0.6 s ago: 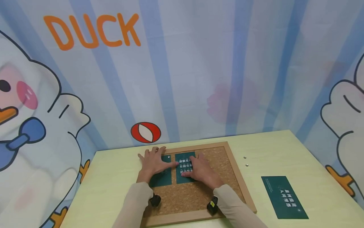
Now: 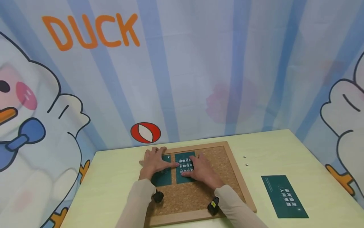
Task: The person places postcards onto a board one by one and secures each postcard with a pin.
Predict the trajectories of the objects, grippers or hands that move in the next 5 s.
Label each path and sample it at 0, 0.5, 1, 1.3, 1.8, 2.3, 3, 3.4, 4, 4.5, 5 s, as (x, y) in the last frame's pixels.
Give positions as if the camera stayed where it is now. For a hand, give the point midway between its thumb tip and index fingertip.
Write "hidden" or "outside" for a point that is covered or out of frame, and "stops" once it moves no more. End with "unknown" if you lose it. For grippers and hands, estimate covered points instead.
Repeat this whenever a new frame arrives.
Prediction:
small silver pin: (247, 165) (247, 165) (247, 164) (247, 164) (247, 163) (246, 161) (230, 154) (220, 152) (201, 152) (195, 153) (194, 153)
right hand: (185, 161) (202, 151) (235, 154) (241, 160) (241, 160) (240, 160) (226, 152) (216, 150) (199, 151) (193, 151) (192, 150)

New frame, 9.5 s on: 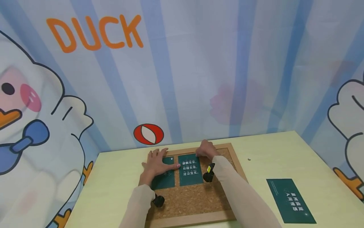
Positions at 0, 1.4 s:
left hand: (173, 153) (151, 176)

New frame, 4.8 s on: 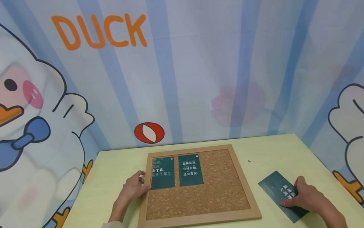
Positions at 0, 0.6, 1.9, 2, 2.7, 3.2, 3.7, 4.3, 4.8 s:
green postcard with two lines of white text: (284, 193) (277, 182) (228, 190) (227, 191) (226, 195) (226, 195) (226, 196) (224, 197) (217, 198)
left hand: (150, 176) (150, 176) (150, 175) (150, 175) (150, 175) (150, 175) (150, 175) (189, 182) (214, 210)

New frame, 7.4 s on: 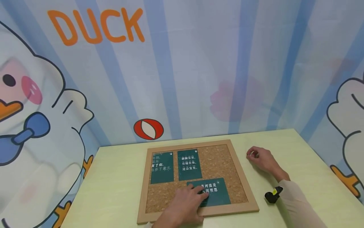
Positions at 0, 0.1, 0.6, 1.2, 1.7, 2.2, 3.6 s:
small silver pin: (247, 156) (247, 155) (248, 155) (232, 171) (223, 180) (220, 179) (219, 178)
right hand: (242, 153) (242, 153) (242, 153) (228, 167) (220, 176) (217, 174) (217, 173)

